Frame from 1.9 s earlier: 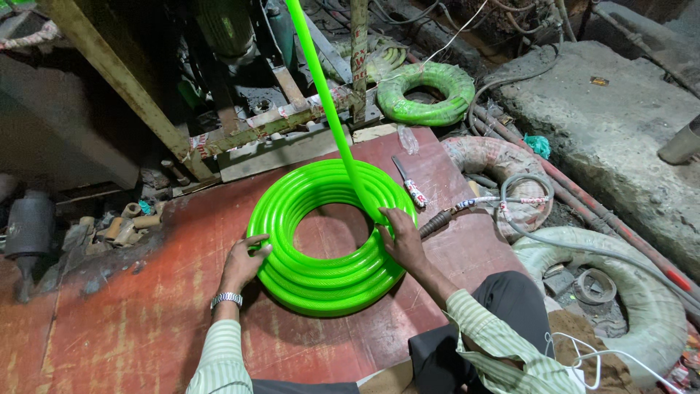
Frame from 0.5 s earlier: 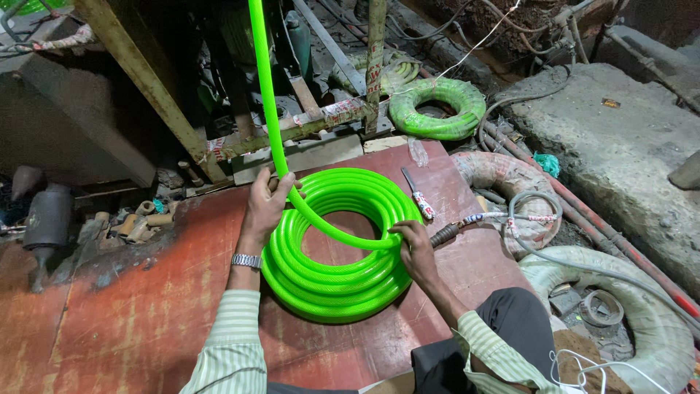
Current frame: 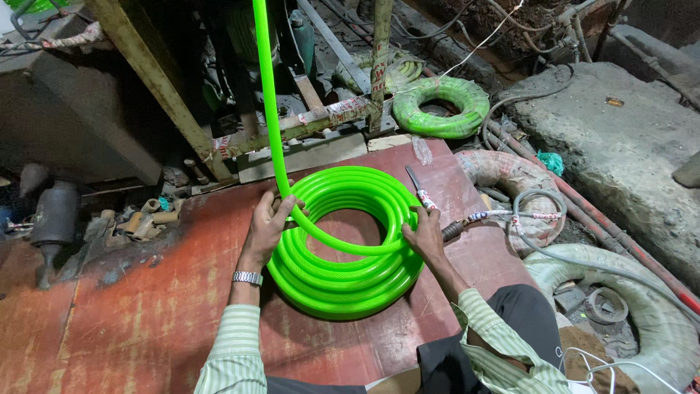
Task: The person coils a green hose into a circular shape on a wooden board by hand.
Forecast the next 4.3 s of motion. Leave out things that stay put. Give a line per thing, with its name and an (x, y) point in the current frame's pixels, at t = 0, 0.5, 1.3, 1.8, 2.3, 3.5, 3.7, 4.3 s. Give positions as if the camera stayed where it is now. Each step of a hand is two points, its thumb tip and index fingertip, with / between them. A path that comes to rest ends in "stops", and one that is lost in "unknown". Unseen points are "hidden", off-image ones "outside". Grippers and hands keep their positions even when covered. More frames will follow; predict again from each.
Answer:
left hand: (294, 197)/(292, 185) (290, 215)/(288, 201) (289, 232)/(289, 221) (286, 236)/(287, 229) (293, 240)/(305, 246) (289, 251)/(285, 245) (288, 250)/(277, 241) (272, 247)/(260, 240)
right hand: (404, 225)/(411, 207) (408, 228)/(414, 208) (408, 227)/(413, 207) (405, 226)/(413, 205) (415, 229)/(421, 207) (403, 262)/(411, 241) (382, 284)/(382, 270) (376, 289)/(373, 282)

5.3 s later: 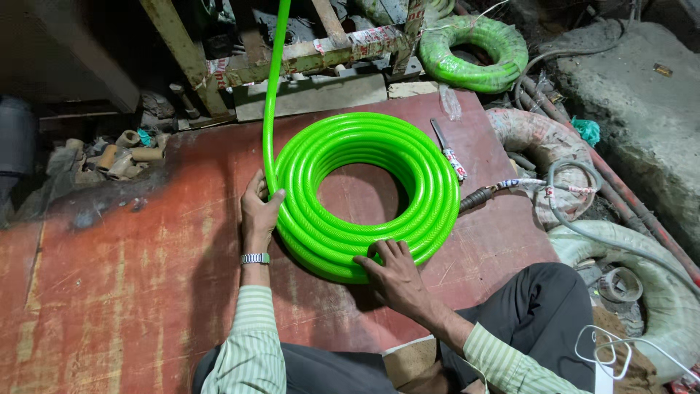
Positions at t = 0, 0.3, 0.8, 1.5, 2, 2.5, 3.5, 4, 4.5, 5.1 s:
left hand: (283, 192)/(260, 171) (288, 191)/(285, 164) (284, 192)/(281, 167) (281, 191)/(277, 171) (279, 189)/(280, 174) (279, 189)/(281, 174) (277, 188)/(279, 177) (282, 200)/(279, 181) (284, 202)/(280, 182) (278, 183)/(282, 167)
right hand: (370, 274)/(357, 261) (344, 232)/(343, 221) outside outside (403, 52)/(406, 26) (417, 68)/(414, 50) (429, 113)/(424, 93) (433, 128)/(428, 115) (434, 141)/(429, 127) (464, 97)/(478, 82)

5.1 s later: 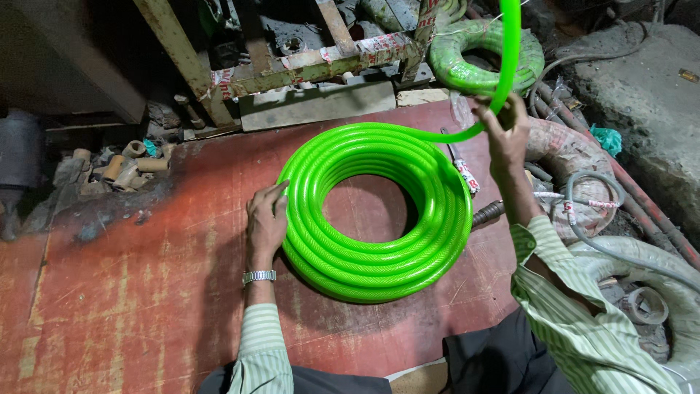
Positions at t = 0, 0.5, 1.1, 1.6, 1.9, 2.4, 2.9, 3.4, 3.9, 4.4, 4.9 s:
bright green hose: (373, 211) (373, 213) (374, 212) (372, 213) (376, 214) (373, 215) (387, 217) (388, 215) (386, 215) stops
left hand: (282, 198)/(287, 181) (285, 199)/(289, 183) (287, 201)/(289, 188) (291, 204)/(291, 194) (301, 191)/(303, 183) (387, 78)/(359, 71) (398, 90)/(388, 90) (369, 139)/(364, 128) (385, 173)/(381, 157) (389, 203)/(384, 187) (380, 229)/(376, 212)
right hand: (477, 109)/(491, 93) (473, 143)/(480, 128) (468, 177)/(475, 161) (460, 201)/(463, 180) (458, 208)/(455, 187) (459, 211)/(450, 197) (461, 211)/(456, 199) (470, 215)/(471, 194) (474, 197)/(480, 188) (467, 206)/(478, 189) (465, 209)/(477, 192)

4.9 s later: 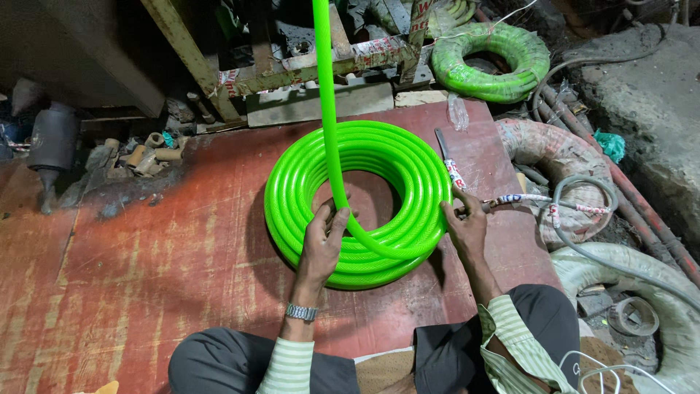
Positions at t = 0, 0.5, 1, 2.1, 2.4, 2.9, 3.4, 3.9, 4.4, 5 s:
left hand: (345, 211)/(347, 196) (341, 230)/(343, 215) (333, 247)/(338, 236) (275, 210)/(278, 198) (279, 217)/(285, 209) (274, 218)/(277, 219) (277, 226)/(270, 215) (277, 222)/(269, 211) (262, 196)/(261, 193) (268, 194)/(256, 174)
right hand: (442, 201)/(455, 185) (441, 212)/(454, 195) (443, 216)/(454, 200) (422, 239)/(453, 219) (421, 240)/(452, 219) (409, 251)/(436, 228) (372, 286)/(372, 273) (368, 286)/(372, 272) (326, 291)/(328, 273) (333, 291)/(319, 264)

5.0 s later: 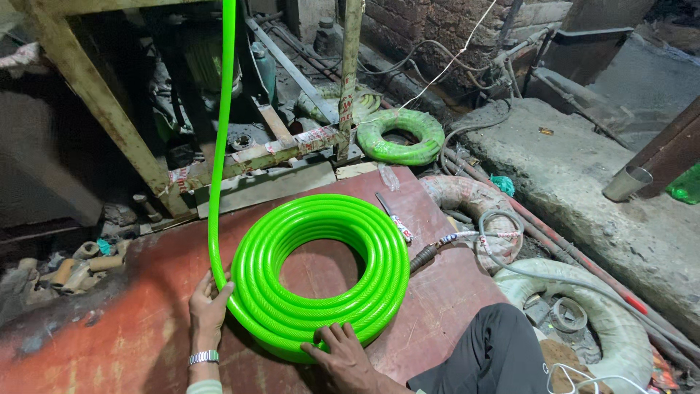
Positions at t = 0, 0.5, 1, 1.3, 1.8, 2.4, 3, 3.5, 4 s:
left hand: (232, 283)/(216, 266) (239, 280)/(235, 260) (236, 280)/(229, 257) (237, 281)/(224, 257) (233, 278)/(227, 257) (233, 277)/(233, 261) stops
right hand: (320, 370)/(302, 344) (287, 291)/(289, 271) (363, 79)/(357, 75) (360, 33)/(361, 38) (304, 82)/(314, 68) (321, 122)/(322, 106) (344, 144)/(341, 129) (347, 163)/(347, 150) (360, 176)/(354, 158)

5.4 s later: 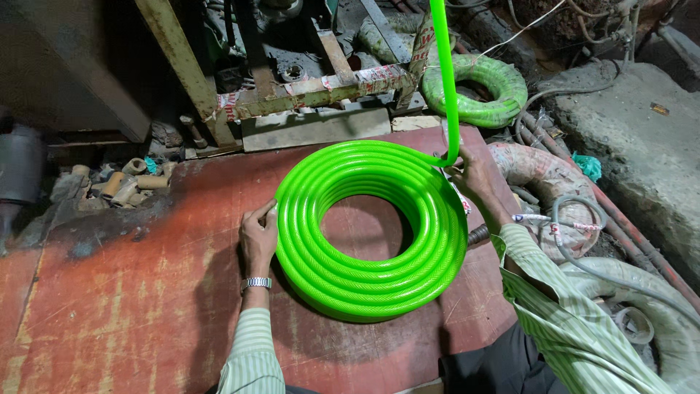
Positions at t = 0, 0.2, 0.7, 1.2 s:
left hand: (273, 212)/(273, 199) (266, 211)/(268, 198) (266, 211)/(268, 199) (278, 194)/(284, 182)
right hand: (443, 167)/(443, 152) (448, 173)/(445, 153) (454, 177)/(452, 163) (459, 186)/(456, 172)

